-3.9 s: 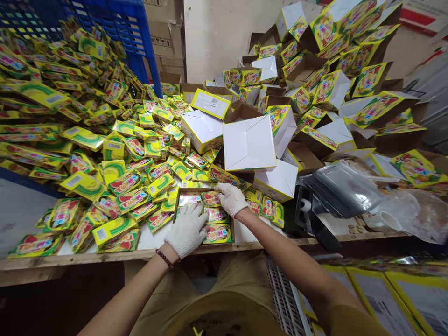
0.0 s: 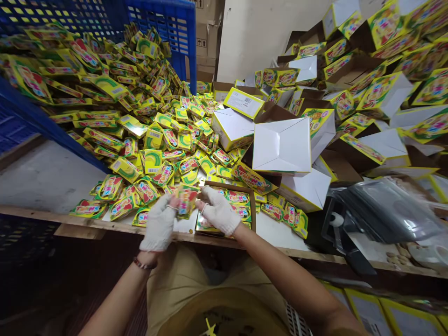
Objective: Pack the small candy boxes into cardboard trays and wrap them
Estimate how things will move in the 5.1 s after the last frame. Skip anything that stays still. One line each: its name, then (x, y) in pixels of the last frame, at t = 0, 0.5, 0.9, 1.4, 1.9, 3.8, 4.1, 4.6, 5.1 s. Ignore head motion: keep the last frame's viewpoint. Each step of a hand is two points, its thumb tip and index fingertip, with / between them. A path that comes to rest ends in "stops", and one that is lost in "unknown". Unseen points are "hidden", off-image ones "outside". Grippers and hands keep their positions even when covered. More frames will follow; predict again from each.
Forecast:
small yellow-green candy box: (185, 201) (213, 199) (210, 200) hidden hidden hidden hidden hidden hidden
small yellow-green candy box: hidden hidden hidden hidden hidden (212, 179) (210, 187) (215, 188) (215, 188)
left hand: (175, 195)/(178, 200) (175, 202)/(172, 196) (170, 201)/(167, 196) (201, 200)/(198, 182) (178, 182)/(173, 170) unknown
right hand: (198, 199)/(195, 191) (212, 195)/(217, 198) (207, 199)/(208, 204) (218, 187)/(216, 188) (211, 198)/(210, 194) (215, 184)/(208, 174) (216, 187)/(213, 186) (231, 188)/(233, 178) (209, 207)/(219, 188)

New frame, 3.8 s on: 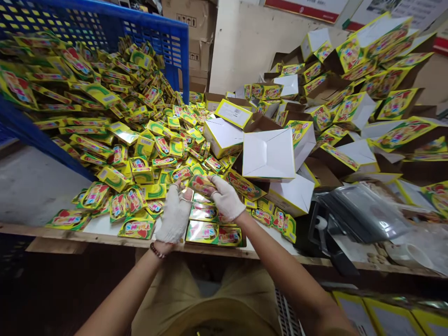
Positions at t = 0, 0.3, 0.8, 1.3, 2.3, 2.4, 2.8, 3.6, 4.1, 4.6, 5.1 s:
small yellow-green candy box: (203, 186) (202, 194) (207, 195) stops
small yellow-green candy box: hidden hidden hidden hidden hidden hidden hidden (209, 207) (230, 210) (228, 212) (228, 215)
right hand: (207, 191)/(200, 182) (207, 194)/(204, 193) (223, 195)/(224, 185) (201, 214)/(211, 196) (224, 225)/(223, 227) (223, 225)/(221, 227) (227, 232)/(229, 234) (227, 191)/(218, 191) (233, 205)/(229, 203) (227, 216)/(225, 211) (234, 199)/(230, 194)

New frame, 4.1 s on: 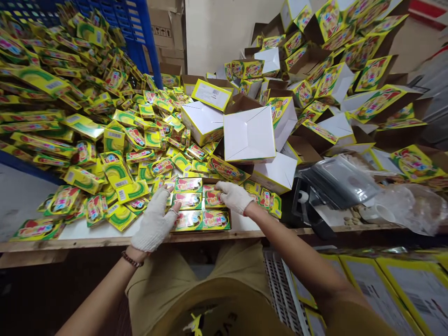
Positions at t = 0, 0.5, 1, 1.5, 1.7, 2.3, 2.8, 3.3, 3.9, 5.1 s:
small yellow-green candy box: hidden hidden hidden (196, 176) (217, 173) (212, 185) hidden hidden hidden (216, 184)
left hand: (179, 203)/(176, 187) (133, 203)/(115, 200) (148, 195)/(137, 184) (200, 186)/(196, 176) (193, 190)/(190, 179) (205, 207)/(206, 195) (216, 190)/(226, 184) (223, 190)/(225, 187) (221, 189)/(225, 185) (188, 182)/(179, 171)
right hand: (218, 192)/(214, 190) (213, 203)/(212, 198) (218, 185)/(213, 181) (202, 176)/(198, 171) (220, 171)/(216, 169) (215, 181)/(213, 178) (225, 198)/(222, 182) (226, 194)/(220, 186) (223, 185)/(217, 179) (236, 197)/(234, 187)

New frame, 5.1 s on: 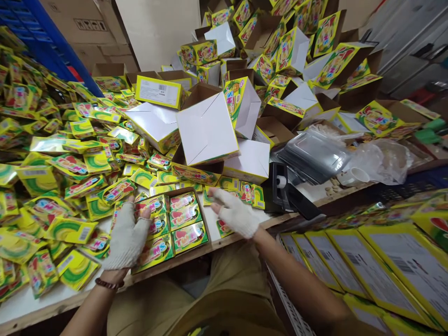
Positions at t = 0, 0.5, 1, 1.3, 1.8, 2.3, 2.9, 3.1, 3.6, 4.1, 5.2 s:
small yellow-green candy box: (224, 228) (224, 228) (224, 228) (225, 228) (210, 202) (195, 202) (178, 202) (177, 203) hidden hidden hidden
left hand: (148, 207)/(137, 196) (137, 209)/(129, 202) (144, 210)/(137, 200) (146, 210)/(141, 194) (169, 213)/(171, 208) (163, 213)/(166, 202) (165, 213)/(167, 203) (165, 214)/(167, 203) (190, 201)/(197, 196) (189, 192)/(187, 195) (189, 207)/(197, 205)

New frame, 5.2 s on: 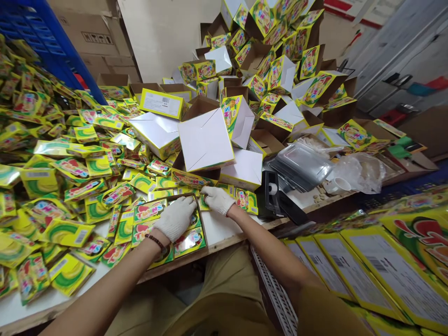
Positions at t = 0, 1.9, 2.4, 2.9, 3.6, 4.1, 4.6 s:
small yellow-green candy box: hidden hidden (131, 231) (120, 232) (172, 230) (180, 222) (187, 220)
small yellow-green candy box: (206, 200) (180, 216) (185, 234) (184, 242) stops
right hand: (205, 197)/(199, 196) (199, 220)/(192, 213) (193, 237)/(184, 221) (184, 258)/(174, 238) (174, 224)/(163, 214) (181, 220)/(179, 216) (230, 217)/(218, 207)

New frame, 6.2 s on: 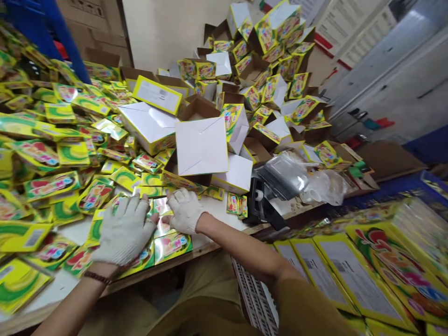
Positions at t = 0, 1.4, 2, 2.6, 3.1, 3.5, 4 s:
clear plastic cover sheet: hidden (283, 166) (140, 218) (151, 219) (150, 219) (149, 233) (152, 232)
left hand: (154, 213)/(147, 199) (163, 222)/(169, 205) (100, 204)/(108, 197) (119, 211)/(121, 198) unknown
right hand: (160, 219)/(166, 195) (286, 161)/(290, 158) (178, 205)/(184, 211) (182, 192)/(184, 186) (181, 212)/(180, 194) (184, 232)/(183, 213) (182, 224)/(182, 209)

